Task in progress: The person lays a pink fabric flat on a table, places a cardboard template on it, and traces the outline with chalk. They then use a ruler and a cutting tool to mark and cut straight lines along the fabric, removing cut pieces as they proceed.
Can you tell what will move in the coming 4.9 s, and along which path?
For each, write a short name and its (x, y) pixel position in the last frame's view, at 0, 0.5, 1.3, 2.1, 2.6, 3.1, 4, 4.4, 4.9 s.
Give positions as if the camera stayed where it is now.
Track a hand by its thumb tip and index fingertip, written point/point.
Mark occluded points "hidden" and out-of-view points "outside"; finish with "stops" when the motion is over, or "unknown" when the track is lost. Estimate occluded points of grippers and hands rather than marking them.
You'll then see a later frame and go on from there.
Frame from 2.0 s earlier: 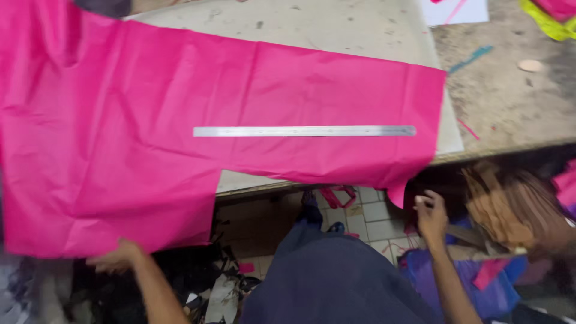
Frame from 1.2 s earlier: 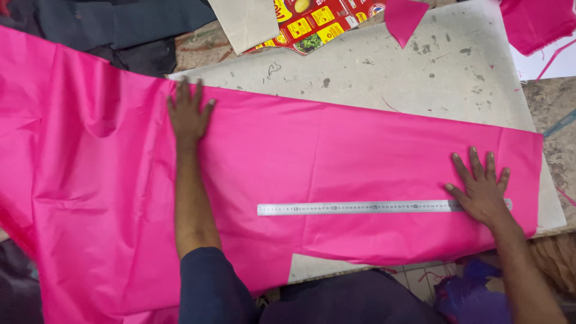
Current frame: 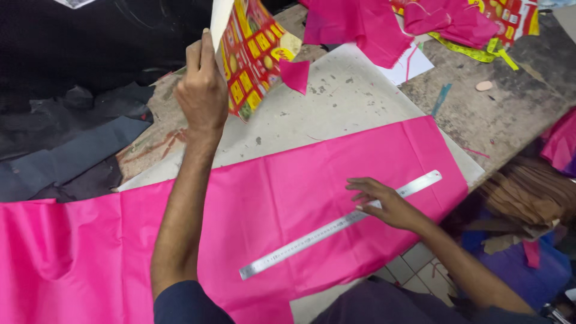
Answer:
red and yellow cardboard template: (248, 56) (325, 208) (350, 218) (343, 218) (337, 220) (325, 221) (268, 64) stops
left hand: (208, 52)/(201, 24) (147, 295)/(146, 266) (262, 230)/(259, 224) (303, 238)/(284, 216) (247, 244)/(244, 225) (208, 259)/(177, 268) unknown
right hand: (359, 209)/(348, 189) (485, 174)/(463, 146) (447, 204)/(447, 179) (442, 206)/(444, 183) (440, 206)/(442, 181) (448, 202)/(451, 180) (403, 100)/(407, 75) (475, 160)/(467, 155) (466, 125)/(454, 118)

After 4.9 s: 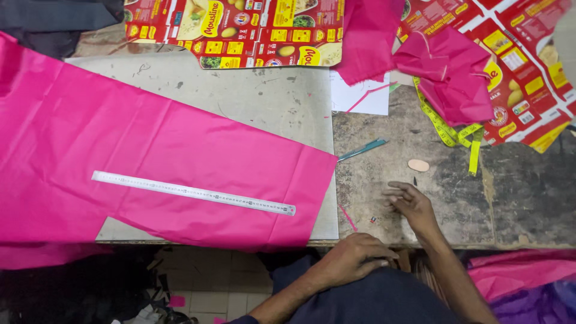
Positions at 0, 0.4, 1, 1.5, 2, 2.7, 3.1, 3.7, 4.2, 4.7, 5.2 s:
red and yellow cardboard template: (236, 25) (236, 29) (237, 40) (257, 91) (200, 189) (187, 198) (188, 201) (197, 195) stops
left hand: (386, 266)/(394, 257) (355, 216)/(362, 207) (188, 58)/(203, 73) (196, 84)/(162, 65) (174, 231)/(146, 229) (167, 248)/(144, 248) (166, 246)/(144, 243) (173, 238)/(144, 238) stops
right hand: (392, 197)/(390, 183) (336, 58)/(348, 41) (298, 45)/(298, 35) (335, 127)/(326, 123) (302, 234)/(296, 223) (303, 249)/(306, 253) (297, 226)/(296, 197) (302, 223)/(301, 193) (303, 223)/(302, 191) stops

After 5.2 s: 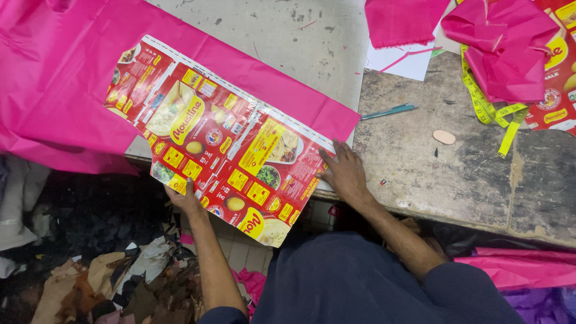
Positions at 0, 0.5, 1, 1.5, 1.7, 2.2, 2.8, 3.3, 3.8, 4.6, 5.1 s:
red and yellow cardboard template: (214, 140) (212, 141) (214, 140) (214, 142) (214, 142) (215, 143) (215, 144) (215, 143) (217, 145) (231, 150) (237, 152)
pale oval tailor's chalk: (444, 137) (444, 137) (436, 140) (335, 139) (330, 140) (297, 121) (338, 139) (301, 125) (238, 90) stops
left hand: (190, 176)/(166, 170) (254, 142)/(232, 122) (302, 139)/(263, 113) (322, 145)/(286, 121) (327, 146)/(279, 118) (329, 151)/(279, 120) (329, 151)/(278, 120) (329, 150)/(276, 121) (326, 146)/(281, 121) (203, 71)/(186, 49) (206, 77)/(186, 53)
right hand: (316, 177)/(321, 149) (318, 179)/(321, 149) (443, 147)/(442, 133) (338, 145)/(341, 135) (333, 147)/(334, 135) (306, 131)/(302, 122) (344, 151)/(341, 138) (308, 134)/(305, 124) (249, 99)/(247, 95) (254, 100)/(252, 93) (262, 105)/(259, 93)

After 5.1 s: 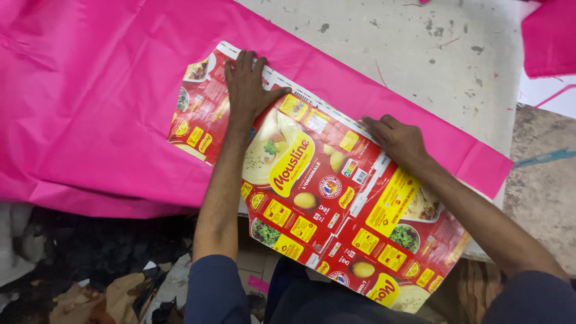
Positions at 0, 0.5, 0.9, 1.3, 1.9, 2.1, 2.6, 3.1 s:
pale oval tailor's chalk: (363, 122) (361, 122) (359, 121) (361, 119) (342, 110) (313, 91) (236, 44) (193, 20)
left hand: (289, 91)/(263, 59) (288, 93)/(261, 64) (287, 93)/(260, 63) (289, 93)/(239, 53) (291, 100)/(235, 58) (293, 99)/(235, 57) (298, 99)/(239, 57) (294, 90)/(247, 52)
right hand: (369, 133)/(366, 117) (368, 134)/(366, 118) (367, 133)/(366, 118) (369, 131)/(367, 116) (351, 122)/(349, 106) (320, 102)/(318, 88) (241, 50)/(236, 39) (190, 21)/(188, 14)

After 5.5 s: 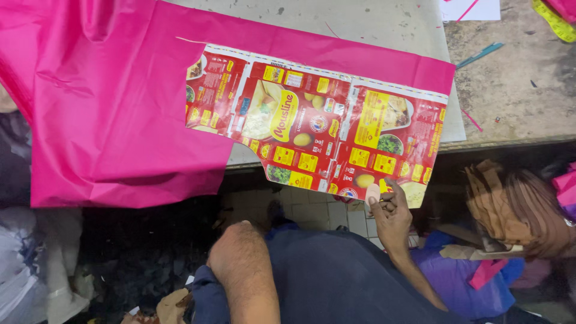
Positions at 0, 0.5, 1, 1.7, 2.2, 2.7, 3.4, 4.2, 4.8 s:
red and yellow cardboard template: (315, 126) (315, 126) (315, 126) (315, 126) (315, 126) (315, 126) (329, 136) (314, 122) (289, 70)
pale oval tailor's chalk: (373, 193) (281, 156) (229, 142) (201, 43) (205, 46) (214, 21) (336, 174) (340, 180) (347, 101)
right hand: (372, 200)/(382, 184) (280, 155)/(287, 145) (225, 141)/(236, 131) (200, 45)/(206, 33) (201, 48)/(208, 36) (210, 23)/(216, 11) (330, 169)/(339, 173) (340, 181)/(343, 178) (345, 106)/(346, 97)

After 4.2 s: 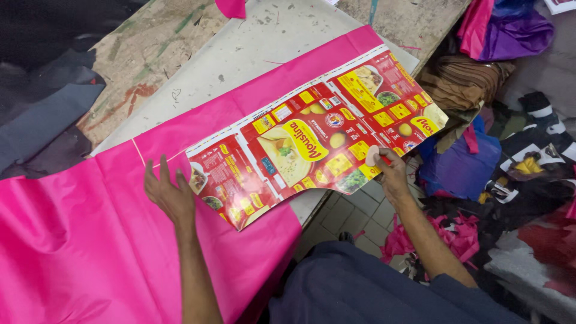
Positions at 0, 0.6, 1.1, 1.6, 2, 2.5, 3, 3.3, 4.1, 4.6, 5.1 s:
red and yellow cardboard template: (320, 133) (322, 91) (329, 19) outside outside outside outside outside outside outside hidden
steel ruler: hidden hidden (315, 126) (315, 126) (315, 126) (315, 126) (313, 127) (316, 131) (261, 114) (293, 100) (322, 81)
pale oval tailor's chalk: (373, 156) (364, 84) (336, 35) (318, 3) outside outside stops
left hand: (179, 171)/(162, 155) (266, 224)/(248, 227) (283, 181)/(264, 178) (303, 177)/(286, 177) (367, 129)/(346, 128) (369, 126)/(351, 125) (340, 132)/(324, 131) (342, 131)/(326, 129) (353, 127)/(329, 128) (347, 132)/(326, 136) (297, 142)/(283, 142)
right hand: (376, 155)/(374, 152) (369, 87)/(358, 83) unknown

